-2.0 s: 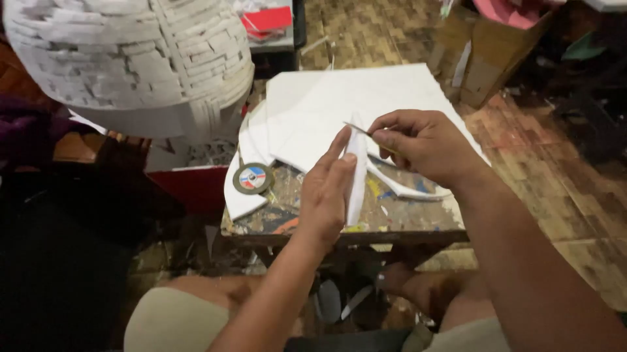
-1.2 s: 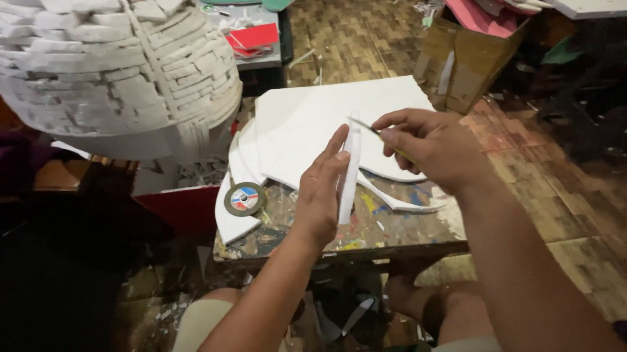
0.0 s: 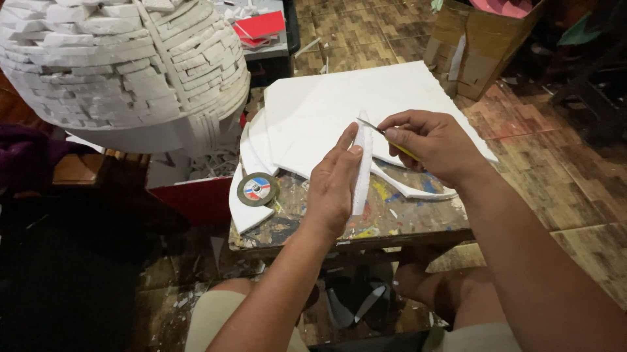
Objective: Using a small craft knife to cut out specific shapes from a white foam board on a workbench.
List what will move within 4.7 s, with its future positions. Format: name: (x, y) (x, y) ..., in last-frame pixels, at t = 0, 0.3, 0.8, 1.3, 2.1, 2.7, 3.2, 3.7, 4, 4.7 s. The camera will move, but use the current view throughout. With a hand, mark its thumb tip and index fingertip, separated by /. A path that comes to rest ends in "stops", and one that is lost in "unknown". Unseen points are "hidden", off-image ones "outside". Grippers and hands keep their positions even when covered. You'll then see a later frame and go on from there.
yellow and black craft knife: (397, 145) (395, 144) (399, 148) (395, 148) (395, 149) (392, 149) (389, 151) (383, 143) (382, 144) (386, 154)
right hand: (390, 134)/(382, 128) (386, 132)/(379, 126) (391, 138)/(386, 133) (389, 138)/(383, 135) (392, 142)/(385, 136) (391, 146)/(384, 140) (387, 149)/(380, 144) (379, 139)/(374, 136) (379, 141)/(375, 140) (385, 149)/(379, 147)

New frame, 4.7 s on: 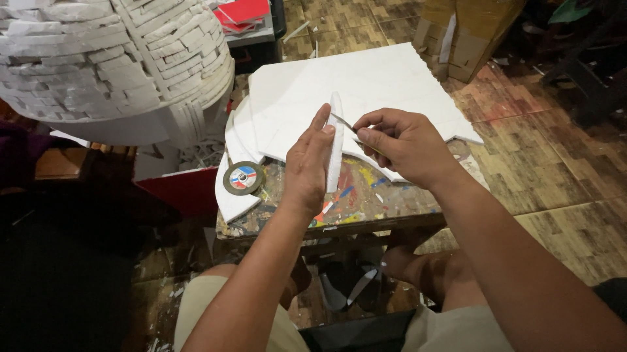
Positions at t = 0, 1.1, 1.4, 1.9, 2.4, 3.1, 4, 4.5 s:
curved pointed white foam piece: (337, 145) (337, 144) (334, 143) (337, 146) (334, 143) (329, 142) (325, 139) (331, 143)
yellow and black craft knife: (363, 138) (361, 138) (363, 144) (355, 133) (360, 142) (354, 141) (356, 151) (352, 145)
left hand: (333, 125)/(328, 107) (334, 127)/(329, 108) (330, 126)/(323, 107) (334, 127)/(326, 110) (330, 128)/(324, 110) (326, 124)/(320, 104) (321, 119)/(316, 99) (321, 128)/(318, 107)
right hand: (362, 133)/(357, 131) (358, 131)/(353, 129) (362, 137)/(356, 135) (354, 129)/(348, 125) (359, 136)/(353, 132) (352, 135)/(348, 132) (355, 145)/(351, 142) (351, 140)/(346, 136)

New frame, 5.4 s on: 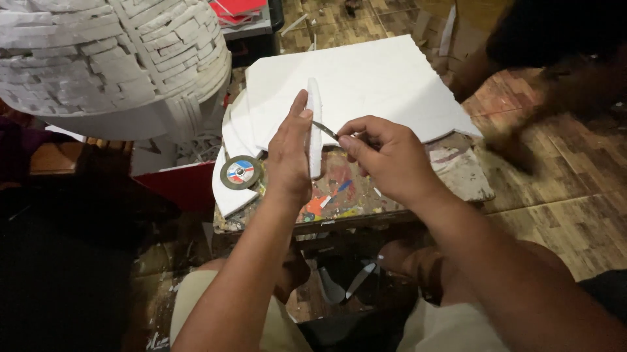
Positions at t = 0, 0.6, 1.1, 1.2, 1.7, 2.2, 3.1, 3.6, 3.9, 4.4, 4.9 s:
curved pointed white foam piece: (315, 130) (322, 135) (318, 133) (318, 133) (326, 137) (315, 132) (326, 137) stops
yellow and black craft knife: (348, 145) (346, 133) (353, 144) (352, 144) (348, 140) (353, 140) (363, 140) (357, 140) stops
left hand: (308, 112)/(302, 94) (315, 117)/(309, 97) (311, 117)/(307, 98) (312, 116)/(307, 98) (320, 121)/(315, 100) (310, 114)/(304, 97) (321, 117)/(315, 97) (322, 121)/(316, 98) (322, 126)/(320, 106) stops
right hand: (346, 140)/(342, 136) (342, 127)/(338, 125) (351, 141)/(347, 136) (349, 140)/(344, 136) (345, 138)/(340, 132) (350, 136)/(345, 131) (360, 137)/(353, 128) (352, 139)/(348, 132) (348, 135)/(343, 130) (349, 138)/(345, 132) (349, 141)/(346, 135)

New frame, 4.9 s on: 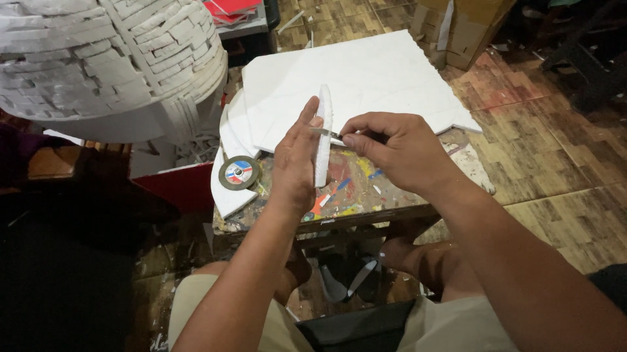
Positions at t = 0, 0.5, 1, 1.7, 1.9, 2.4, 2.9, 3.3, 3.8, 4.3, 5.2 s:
curved pointed white foam piece: (325, 138) (323, 137) (321, 135) (316, 133) (317, 130) (287, 136) (298, 168) (319, 161) (346, 149) (361, 153) (361, 154)
yellow and black craft knife: (354, 141) (351, 143) (346, 147) (345, 151) (345, 151) (376, 103) (353, 120) (373, 128) (383, 135) (395, 143) (398, 150)
left hand: (319, 123)/(312, 104) (316, 123)/(310, 106) (316, 116)/(310, 99) (313, 115)/(305, 95) (316, 110)/(306, 90) (273, 112)/(297, 107) (275, 145)/(313, 158) (298, 146)/(335, 143) (334, 117)/(329, 117) (351, 121)/(346, 122) (309, 134)/(321, 139)
right hand: (347, 139)/(344, 133) (345, 140)/(340, 133) (342, 143)/(336, 136) (340, 148)/(334, 142) (339, 154)/(330, 148) (367, 100)/(364, 72) (339, 131)/(327, 116) (352, 116)/(349, 99) (346, 105)/(363, 123) (362, 115)/(371, 127) (360, 122)/(366, 130)

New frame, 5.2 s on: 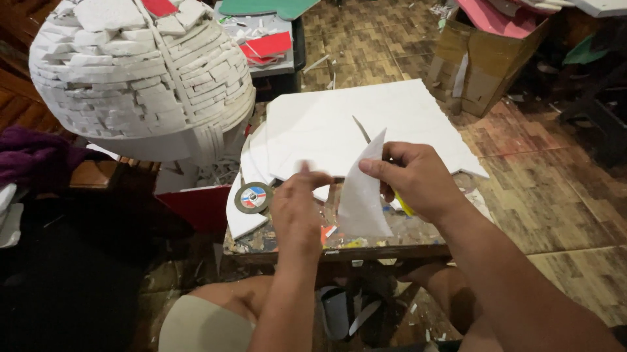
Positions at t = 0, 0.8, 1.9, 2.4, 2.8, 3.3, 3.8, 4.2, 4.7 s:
curved pointed white foam piece: (362, 193) (373, 182) (366, 181) (341, 158) (336, 153) (314, 155) (312, 162) (304, 167) (310, 174)
yellow and black craft knife: (396, 192) (404, 175) (444, 149) (392, 206) (398, 207) (370, 177) (353, 191) (351, 201) (356, 184)
left hand: (317, 171)/(328, 177) (323, 167)/(341, 181) (372, 205)/(358, 196) (335, 178)/(335, 189) (360, 187)/(348, 182) (328, 184)/(319, 167) (325, 185)/(316, 167) (312, 175)/(311, 170) (309, 174)/(309, 160)
right hand: (363, 165)/(368, 171) (385, 148)/(381, 149) (443, 102)/(433, 109) (361, 193)/(363, 191) (361, 196)/(360, 186) (377, 199)/(363, 167) (360, 210)/(346, 174) (352, 215)/(336, 178) (361, 210)/(354, 171)

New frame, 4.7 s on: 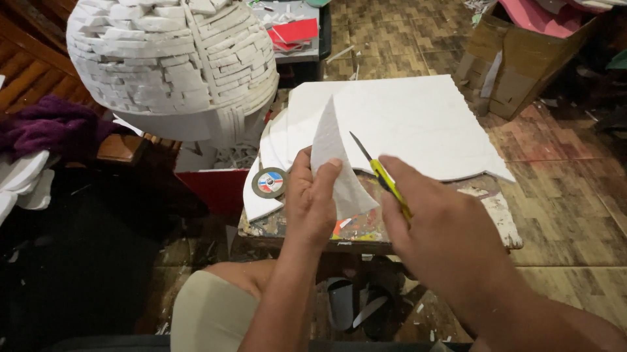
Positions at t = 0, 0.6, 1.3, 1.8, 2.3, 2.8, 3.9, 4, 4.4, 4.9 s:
curved pointed white foam piece: (334, 161) (335, 164) (346, 172) (344, 176) (346, 178) (345, 178) (344, 180) (345, 180) (348, 177) (351, 175)
yellow and black craft knife: (382, 174) (368, 179) (377, 169) (384, 170) (373, 171) (373, 175) (365, 178) (365, 178) (367, 173) (370, 170)
left hand: (334, 160)/(334, 147) (335, 159)/(337, 152) (346, 170)/(336, 154) (336, 160)/(335, 155) (339, 162)/(328, 131) (338, 165)/(329, 134) (338, 168)/(332, 138) (339, 168)/(331, 138) (344, 167)/(335, 137) (348, 170)/(341, 138)
right hand: (385, 201)/(381, 161) (375, 212)/(373, 172) (388, 201)/(380, 163) (393, 203)/(388, 162) (380, 199)/(376, 164) (383, 205)/(374, 167) (375, 205)/(367, 168) (374, 205)/(366, 167) (377, 201)/(371, 163) (377, 196)/(373, 160)

